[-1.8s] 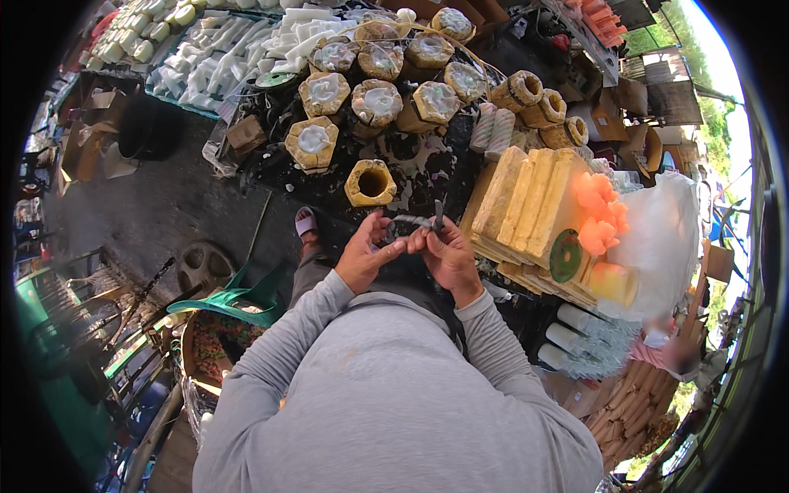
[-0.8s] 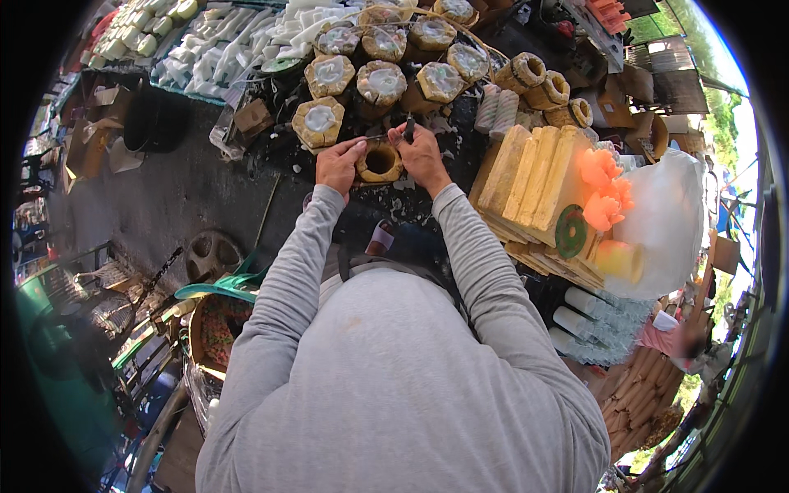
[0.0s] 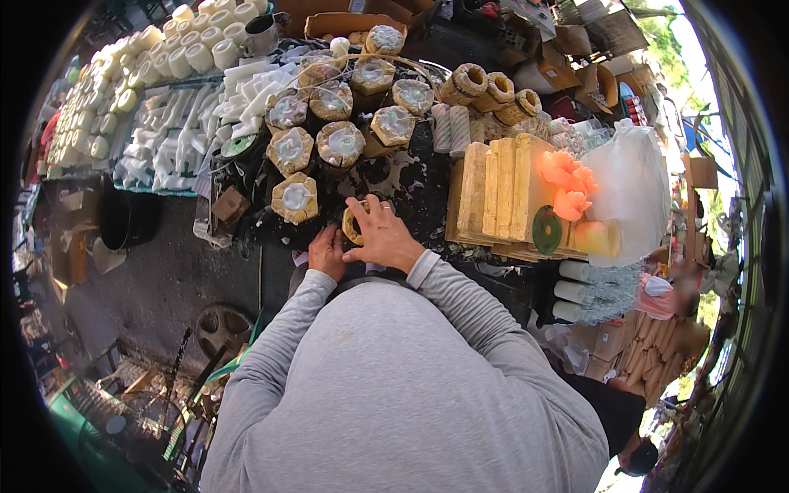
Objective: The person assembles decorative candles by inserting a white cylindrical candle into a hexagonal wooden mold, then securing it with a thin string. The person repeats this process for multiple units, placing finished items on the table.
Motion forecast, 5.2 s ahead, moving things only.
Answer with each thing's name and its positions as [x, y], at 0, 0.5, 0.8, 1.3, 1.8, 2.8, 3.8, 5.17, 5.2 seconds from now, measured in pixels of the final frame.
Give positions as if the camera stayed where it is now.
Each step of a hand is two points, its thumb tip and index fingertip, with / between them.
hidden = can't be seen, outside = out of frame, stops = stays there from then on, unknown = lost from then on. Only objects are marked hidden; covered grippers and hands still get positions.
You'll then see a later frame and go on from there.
empty yellow hexagonal mold: [356, 223] [459, 153] [453, 29] [425, 72] [424, 74] hidden [434, 71] stops
yellow candle mold (main section): [383, 42] [383, 42] [383, 42] [383, 42] [383, 42] [432, 38] [368, 224] [387, 228] [388, 224]
black rubber band: [407, 172] [462, 157] [451, 31] hidden hidden hidden hidden hidden hidden
black rubber band: hidden hidden hidden hidden hidden [426, 41] [372, 231] [401, 220] [401, 216]
left hand: [338, 233]/[337, 223] [326, 264]/[323, 247] [304, 273]/[295, 259] [300, 286]/[287, 275] [300, 283]/[286, 272] [335, 255]/[330, 224] [363, 230]/[349, 224] [384, 239]/[373, 201] [384, 238]/[373, 200]
right hand: [352, 251]/[353, 202] [460, 174]/[489, 136] [456, 42]/[474, 18] [437, 91]/[417, 64] [436, 91]/[421, 59] [427, 56]/[460, 20] [371, 226]/[389, 215] [398, 211]/[405, 216] [399, 210]/[405, 214]

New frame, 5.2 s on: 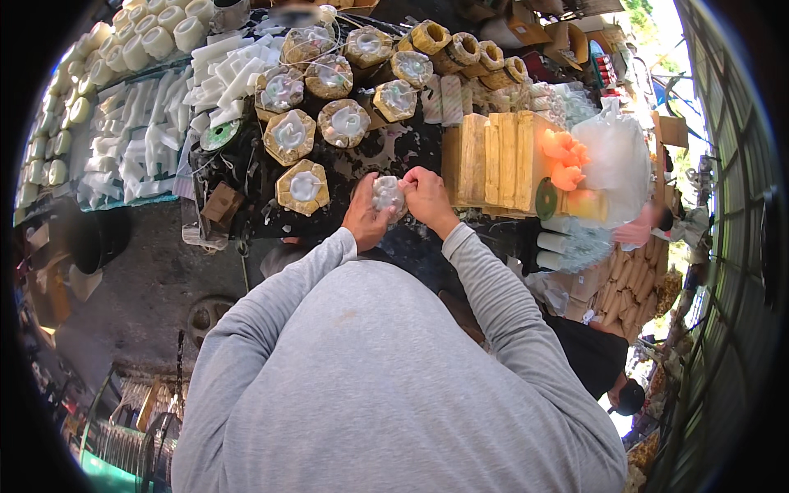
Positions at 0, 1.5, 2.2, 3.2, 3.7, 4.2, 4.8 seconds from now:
yellow candle mold (main section): [388, 197] [387, 189] [391, 209] [375, 178] [381, 177] stops
black rubber band: [403, 189] [436, 165] hidden hidden hidden hidden hidden
black rubber band: hidden hidden [386, 209] [374, 181] [383, 181] [398, 168] [426, 171]
left hand: [388, 212]/[372, 175] [389, 225]/[381, 167] [358, 185]/[362, 184] [369, 185]/[350, 182] [375, 184]/[358, 187] [381, 187]/[367, 156] [381, 214]/[356, 157]
right hand: [401, 183]/[406, 186] [444, 162]/[443, 164] [423, 221]/[411, 191] [382, 173]/[394, 168] [392, 166]/[399, 167] [398, 160]/[405, 161] [425, 163]/[426, 162]

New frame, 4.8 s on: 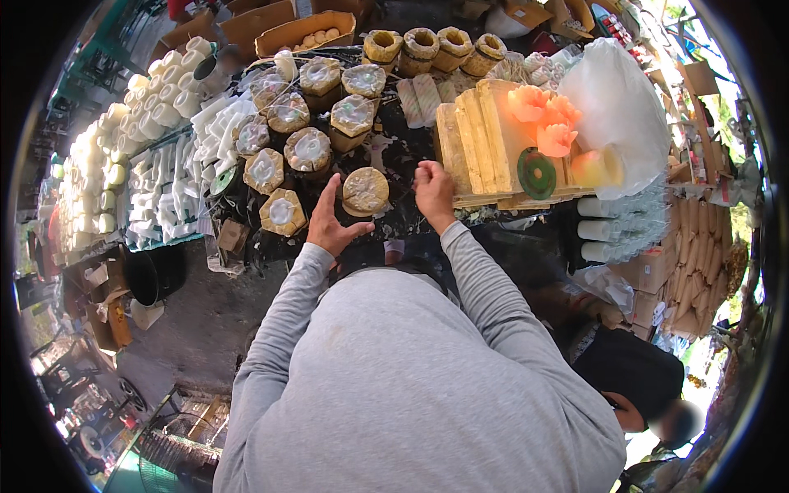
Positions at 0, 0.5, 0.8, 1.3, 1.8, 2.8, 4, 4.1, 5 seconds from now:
yellow candle mold (main section): [365, 192] [361, 198] [369, 224] [361, 211] [362, 210] [362, 204] stops
left hand: [370, 227]/[337, 177] [366, 200]/[337, 174] [351, 191]/[375, 198] [372, 245]/[338, 195] [375, 241]/[354, 186] [380, 227]/[349, 177] [233, 249]/[221, 248] [231, 247]/[220, 250] [362, 227]/[365, 183]
right hand: [413, 168]/[417, 167] [374, 223]/[374, 170] [367, 234]/[371, 204] [373, 238]/[371, 182] [369, 234]/[360, 186] [368, 229]/[364, 175] [403, 218]/[402, 203] [403, 226]/[404, 220] [411, 218]/[407, 221]

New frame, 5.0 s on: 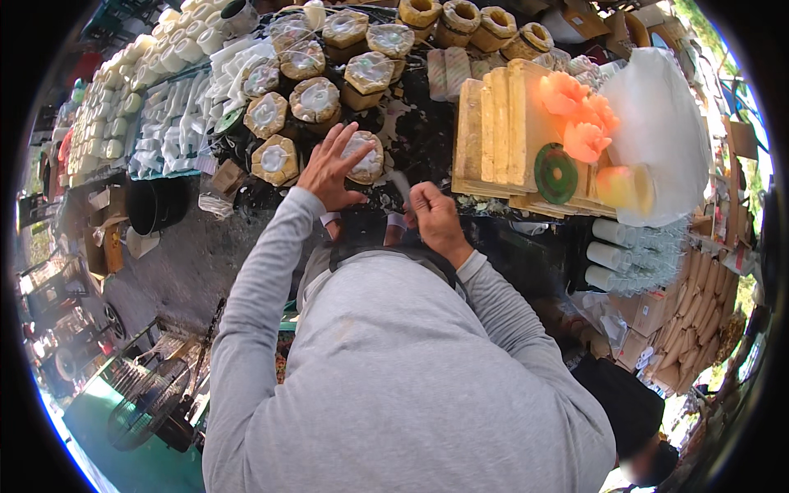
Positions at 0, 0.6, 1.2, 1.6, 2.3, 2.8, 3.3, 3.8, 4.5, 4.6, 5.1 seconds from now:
yellow candle mold (main section): [361, 158] [354, 175] [349, 169] [354, 170] [343, 176] [333, 200] [367, 195] [397, 202] [369, 178] [361, 171] [365, 156]
yellow grooved mold section: hidden hidden hidden hidden [381, 155] [399, 143] [396, 134] stops
yellow grooved mold section: hidden hidden hidden hidden hidden hidden [346, 176] [339, 192] [327, 154] stops
white spiral-striped candle: hidden hidden hidden hidden [345, 174] [326, 201] [362, 196] [380, 189] [385, 183] [378, 172] [379, 174]
small knife: [402, 189] [387, 185] [377, 187] [374, 187] hidden hidden hidden hidden hidden hidden hidden
left hand: [357, 191]/[369, 144] [358, 186]/[339, 147] [358, 190]/[349, 145] [366, 192]/[352, 142] [359, 193]/[338, 149] [332, 218]/[292, 182] [346, 192]/[344, 175] [333, 181]/[346, 177] [354, 158]/[382, 162] [354, 155]/[379, 157] [374, 168]/[357, 145]
right hand: [410, 192]/[406, 194] [391, 192]/[399, 197] [381, 194]/[388, 197] [379, 195]/[384, 200] [397, 157]/[403, 132] [414, 151]/[409, 150] [386, 158]/[372, 156] [397, 149]/[375, 161] [400, 132]/[374, 141] [392, 128]/[371, 144] [367, 140]/[376, 150]

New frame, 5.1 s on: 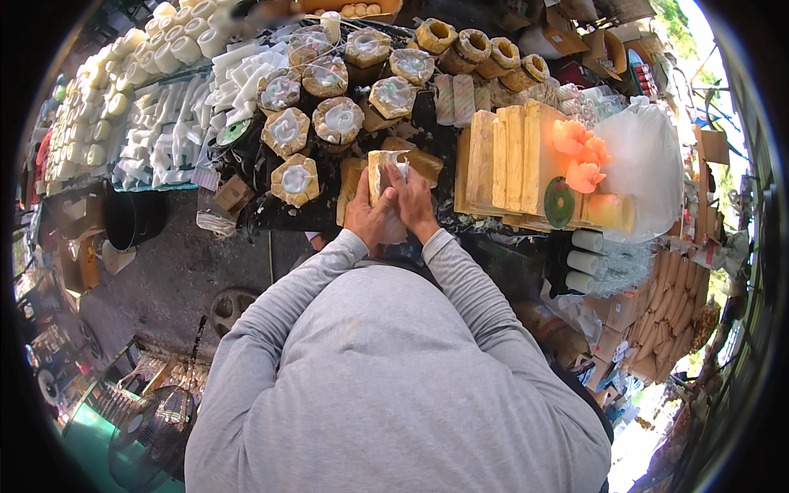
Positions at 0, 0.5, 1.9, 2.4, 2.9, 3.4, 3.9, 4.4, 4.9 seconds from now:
yellow candle mold (main section): [381, 179] [384, 170] [363, 193] [359, 185] [355, 195] [358, 202] [364, 209] [377, 207] [383, 212]
white spiral-striped candle: [396, 197] [394, 152] [433, 152] [509, 81] [489, 102] [489, 93] stops
small knife: hidden hidden hidden hidden hidden [416, 194] [412, 211] [392, 216] [395, 210]
left hand: [389, 191]/[368, 166] [402, 216]/[387, 150] [371, 211]/[374, 179] [365, 206]/[379, 165] [362, 214]/[358, 168] [319, 169]/[380, 181] [343, 186]/[374, 193] [330, 175]/[382, 187] [350, 180]/[390, 195]
right hand: [389, 164]/[390, 173] [404, 136]/[389, 157] [433, 130]/[437, 118] [498, 71]/[524, 79] [462, 77]/[488, 72] [413, 206]/[426, 194] [419, 231]/[418, 225] [409, 235]/[409, 214] [408, 227]/[411, 208]

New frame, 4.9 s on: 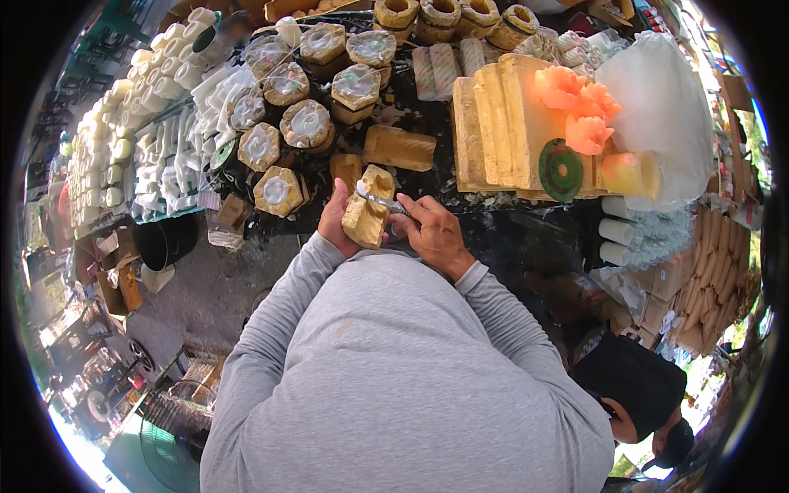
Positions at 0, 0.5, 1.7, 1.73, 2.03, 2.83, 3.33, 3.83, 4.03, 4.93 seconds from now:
yellow candle mold (main section): [369, 207] [350, 213] hidden hidden hidden [383, 204] stops
yellow grooved mold section: [399, 148] [394, 148] [390, 178] [389, 178] [382, 175] [367, 141] [375, 153] [373, 150] [377, 153] [393, 152]
small knife: [385, 202] [404, 146] [423, 162] [421, 162] [410, 147] [399, 154] [414, 146] [395, 166] [398, 157] [403, 160]
left hand: [335, 178]/[381, 186] [353, 221]/[359, 197] [374, 186]/[367, 169] [378, 187]/[373, 170] [384, 187]/[373, 167] [376, 161]/[366, 137] [379, 166]/[371, 143] [374, 170]/[367, 144] [375, 173]/[369, 145] [378, 162]/[384, 135]
right hand: [400, 218]/[402, 197] [411, 168]/[422, 148] [397, 185]/[399, 174] [395, 184]/[397, 175] [393, 159]/[396, 164] [407, 172]/[414, 154] [416, 164]/[421, 154] [403, 178]/[412, 173] [405, 165]/[410, 161] [416, 169]/[421, 189]

